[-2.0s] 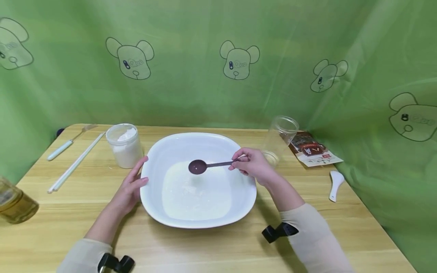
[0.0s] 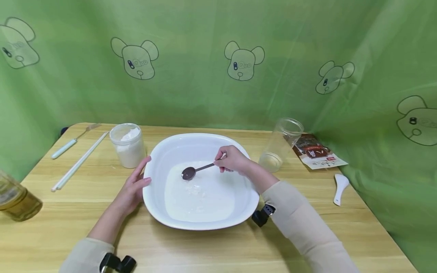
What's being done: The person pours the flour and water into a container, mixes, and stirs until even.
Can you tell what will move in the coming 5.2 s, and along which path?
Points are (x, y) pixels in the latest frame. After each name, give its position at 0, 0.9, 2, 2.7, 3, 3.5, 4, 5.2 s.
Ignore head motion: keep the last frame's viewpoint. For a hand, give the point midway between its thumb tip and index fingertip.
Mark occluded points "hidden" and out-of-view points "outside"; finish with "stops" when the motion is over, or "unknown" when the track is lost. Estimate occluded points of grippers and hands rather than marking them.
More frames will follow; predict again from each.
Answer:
dark brown long-handled spoon: (201, 168) (220, 157) (212, 185) (220, 162) (206, 162) (212, 174) (215, 160) (220, 167)
right hand: (227, 162) (241, 152) (237, 174) (241, 157) (227, 160) (236, 171) (236, 159) (242, 165)

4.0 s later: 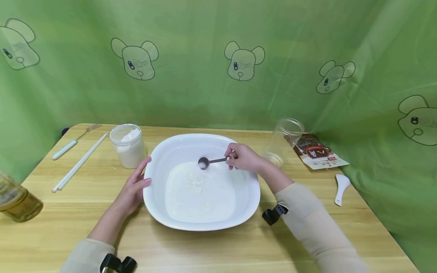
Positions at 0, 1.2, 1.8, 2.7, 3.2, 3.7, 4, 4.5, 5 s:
dark brown long-handled spoon: (215, 161) (220, 167) (203, 176) (214, 160) (196, 176) (222, 172) (210, 172) (217, 188) (220, 165)
right hand: (236, 160) (243, 165) (229, 173) (237, 160) (223, 172) (245, 169) (234, 170) (243, 181) (244, 163)

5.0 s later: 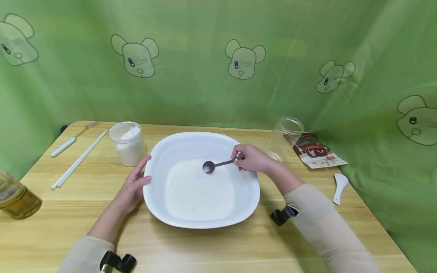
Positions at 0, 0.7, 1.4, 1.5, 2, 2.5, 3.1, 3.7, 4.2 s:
dark brown long-handled spoon: (221, 164) (194, 184) (218, 164) (211, 163) (189, 183) (228, 191) (220, 158) (191, 173) (220, 191)
right hand: (244, 162) (223, 179) (241, 161) (235, 160) (217, 177) (253, 180) (242, 155) (216, 172) (245, 181)

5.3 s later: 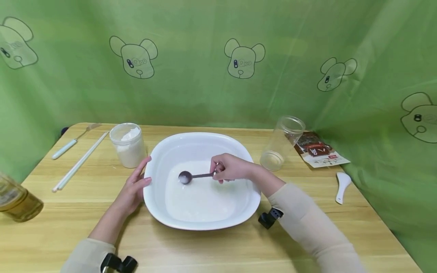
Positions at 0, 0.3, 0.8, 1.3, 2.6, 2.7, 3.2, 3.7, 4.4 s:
dark brown long-handled spoon: (199, 176) (213, 185) (218, 163) (194, 172) (196, 169) (193, 174) (213, 190) (212, 165) (203, 198)
right hand: (224, 175) (239, 181) (239, 164) (218, 173) (219, 170) (217, 175) (239, 187) (234, 166) (231, 191)

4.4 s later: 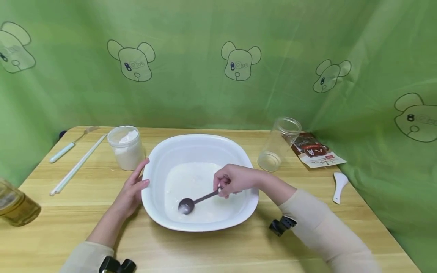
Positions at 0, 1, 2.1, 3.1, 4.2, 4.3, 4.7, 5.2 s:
dark brown long-handled spoon: (201, 199) (202, 165) (237, 180) (191, 194) (216, 163) (208, 162) (188, 183) (221, 200)
right hand: (229, 192) (225, 166) (260, 175) (220, 188) (239, 160) (231, 161) (216, 179) (246, 189)

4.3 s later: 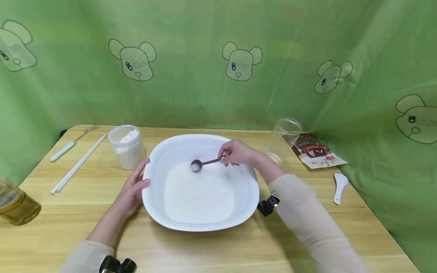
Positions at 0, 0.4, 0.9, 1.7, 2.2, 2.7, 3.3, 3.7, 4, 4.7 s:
dark brown long-handled spoon: (208, 162) (189, 183) (221, 200) (216, 164) (192, 181) (223, 201) (233, 166) (202, 165) (191, 182) (238, 182)
right hand: (231, 161) (217, 179) (246, 189) (239, 161) (219, 178) (248, 190) (253, 162) (225, 164) (218, 179) (258, 176)

